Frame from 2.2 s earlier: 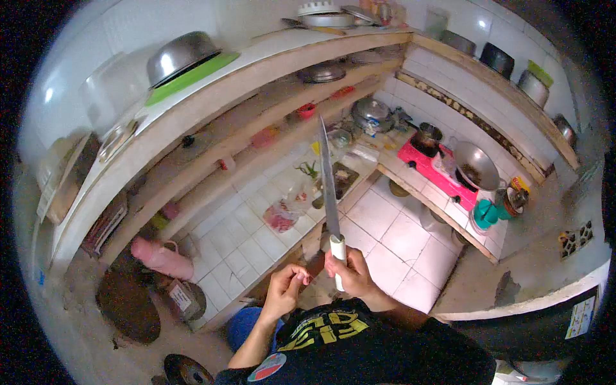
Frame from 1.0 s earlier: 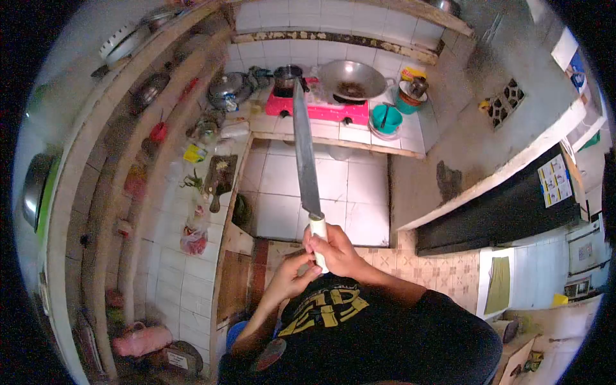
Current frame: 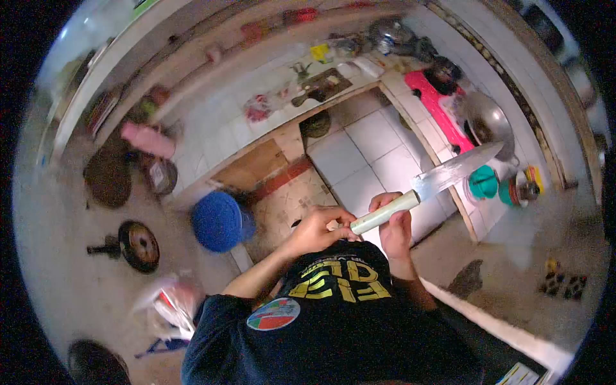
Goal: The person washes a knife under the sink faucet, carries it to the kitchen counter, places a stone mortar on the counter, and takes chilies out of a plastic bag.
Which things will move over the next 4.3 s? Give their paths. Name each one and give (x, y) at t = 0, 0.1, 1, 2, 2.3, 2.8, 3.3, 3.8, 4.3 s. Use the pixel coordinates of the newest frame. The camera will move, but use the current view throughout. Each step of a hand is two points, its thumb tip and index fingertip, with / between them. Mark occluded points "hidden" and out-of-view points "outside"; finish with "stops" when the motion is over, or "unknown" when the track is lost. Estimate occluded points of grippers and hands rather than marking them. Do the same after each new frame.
large kitchen knife with cream handle: (435, 183) (428, 181) (358, 308) (256, 383) outside outside outside outside outside
left hand: (353, 234)/(352, 225) (353, 243)/(349, 234) (325, 351)/(320, 345) outside/(316, 382) outside outside outside outside outside
right hand: (400, 213)/(385, 205) (400, 217)/(381, 211) (339, 353)/(331, 332) outside outside outside outside outside outside

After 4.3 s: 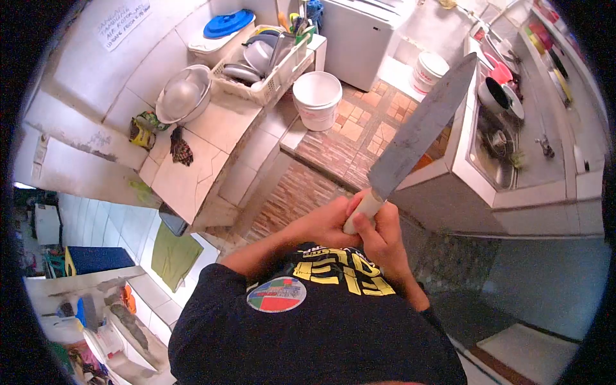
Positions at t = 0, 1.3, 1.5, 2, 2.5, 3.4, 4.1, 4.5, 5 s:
large kitchen knife with cream handle: (406, 152) (329, 2) outside outside outside outside outside outside outside
left hand: (363, 242)/(375, 215) (284, 60)/(279, 61) (264, 58)/(257, 58) (264, 50)/(240, 53) (269, 48)/(246, 51) (268, 56)/(252, 55) (265, 62)/(256, 65) (262, 64)/(257, 67) (265, 65)/(260, 73)
right hand: (353, 215)/(355, 209) (326, 20)/(324, 28) (310, 9)/(310, 16) outside/(310, 2) outside (301, 4)/(303, 6) (302, 3)/(304, 5) (308, 4)/(310, 6) (315, 4)/(317, 6)

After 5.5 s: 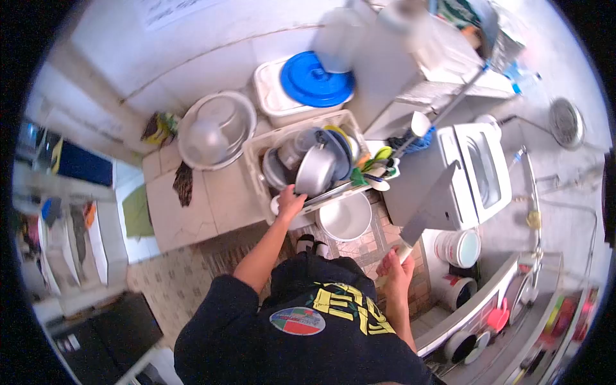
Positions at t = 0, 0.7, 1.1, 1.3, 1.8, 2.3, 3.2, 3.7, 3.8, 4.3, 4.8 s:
large kitchen knife with cream handle: (419, 223) (465, 282) (471, 329) (470, 347) (464, 367) (484, 361) (502, 357) (493, 373) (491, 374) outside outside
left hand: (305, 195)/(295, 186) (418, 312)/(421, 304) (431, 348)/(440, 339) (436, 362)/(443, 354) (441, 365)/(449, 360) (466, 354)/(466, 351) (483, 352)/(485, 352) (476, 365)/(476, 364) (474, 364)/(473, 362) (476, 372)/(475, 371) (478, 367)/(476, 366)
right hand: (391, 251)/(391, 252) (441, 306)/(427, 294) (452, 345)/(449, 331) (450, 360)/(454, 347) (452, 369)/(453, 362) (478, 357)/(475, 350) (504, 357)/(498, 351) (493, 373)/(488, 366) (493, 374)/(489, 367) (490, 382)/(487, 375) (491, 378)/(488, 373)

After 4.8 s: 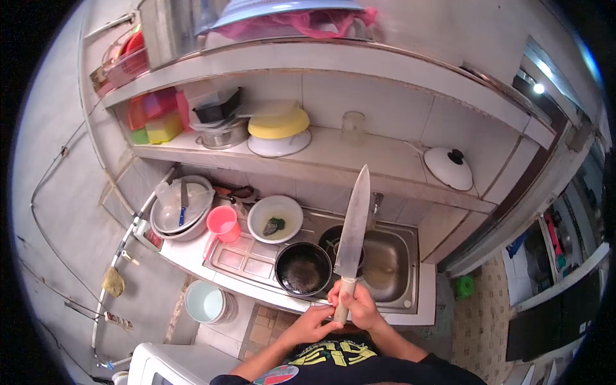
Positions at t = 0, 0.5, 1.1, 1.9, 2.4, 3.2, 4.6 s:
large kitchen knife with cream handle: (350, 248) (302, 256) (250, 271) (203, 315) (179, 369) (218, 297) (297, 297)
left hand: (341, 325)/(339, 318) (312, 334)/(302, 330) (280, 338)/(270, 326) (273, 372)/(265, 367) (248, 381)/(237, 373) (248, 329)/(246, 325) (311, 330)/(315, 328)
right hand: (344, 293)/(334, 295) (301, 304)/(293, 305) (259, 321)/(252, 321) (229, 360)/(230, 361) outside (259, 319)/(260, 319) (380, 206)/(382, 204)

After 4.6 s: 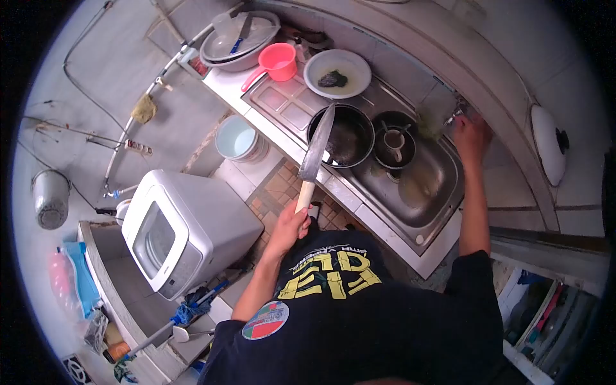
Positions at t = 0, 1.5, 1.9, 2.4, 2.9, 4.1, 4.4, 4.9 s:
large kitchen knife with cream handle: (312, 162) (257, 92) (242, 82) (238, 78) (237, 80) (295, 134) (280, 116) (223, 89)
left hand: (307, 207)/(312, 207) (249, 129)/(256, 129) (229, 110)/(234, 111) (225, 105)/(230, 107) (224, 109)/(230, 109) (282, 182)/(292, 181) (268, 162)/(279, 162) (216, 120)/(224, 121)
right hand: (458, 119)/(462, 119) (347, 58)/(345, 63) (298, 31)/(302, 42) (300, 32)/(301, 39) (320, 30)/(316, 41) (429, 153)/(424, 159) (410, 131)/(404, 141) (306, 28)/(308, 39)

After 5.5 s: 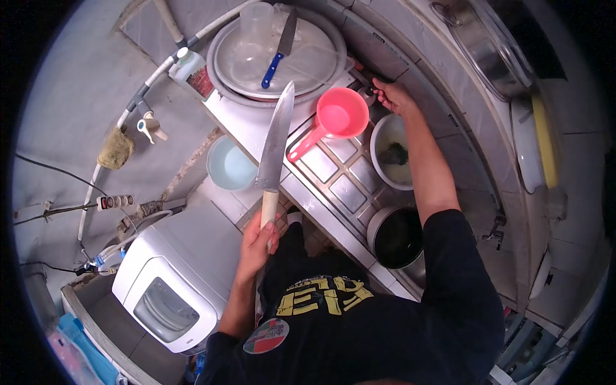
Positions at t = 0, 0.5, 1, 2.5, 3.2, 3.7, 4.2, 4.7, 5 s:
large kitchen knife with cream handle: (271, 164) (267, 178) (332, 195) (455, 288) (455, 284) (455, 280) (460, 280) (458, 277) (457, 274)
left hand: (270, 221)/(278, 214) (266, 234)/(273, 227) (313, 255)/(320, 248) (431, 310)/(428, 308) (432, 304)/(430, 303) (431, 302)/(429, 301) (437, 301)/(435, 300) (438, 299)/(435, 298) (436, 297)/(435, 295)
right hand: (373, 78)/(375, 90) (387, 81)/(382, 94) (456, 196)/(449, 202) (470, 279)/(463, 283) (470, 279)/(462, 283) (465, 277)/(461, 277) (465, 281)/(456, 290) (462, 280)/(452, 288) (451, 280)/(447, 283)

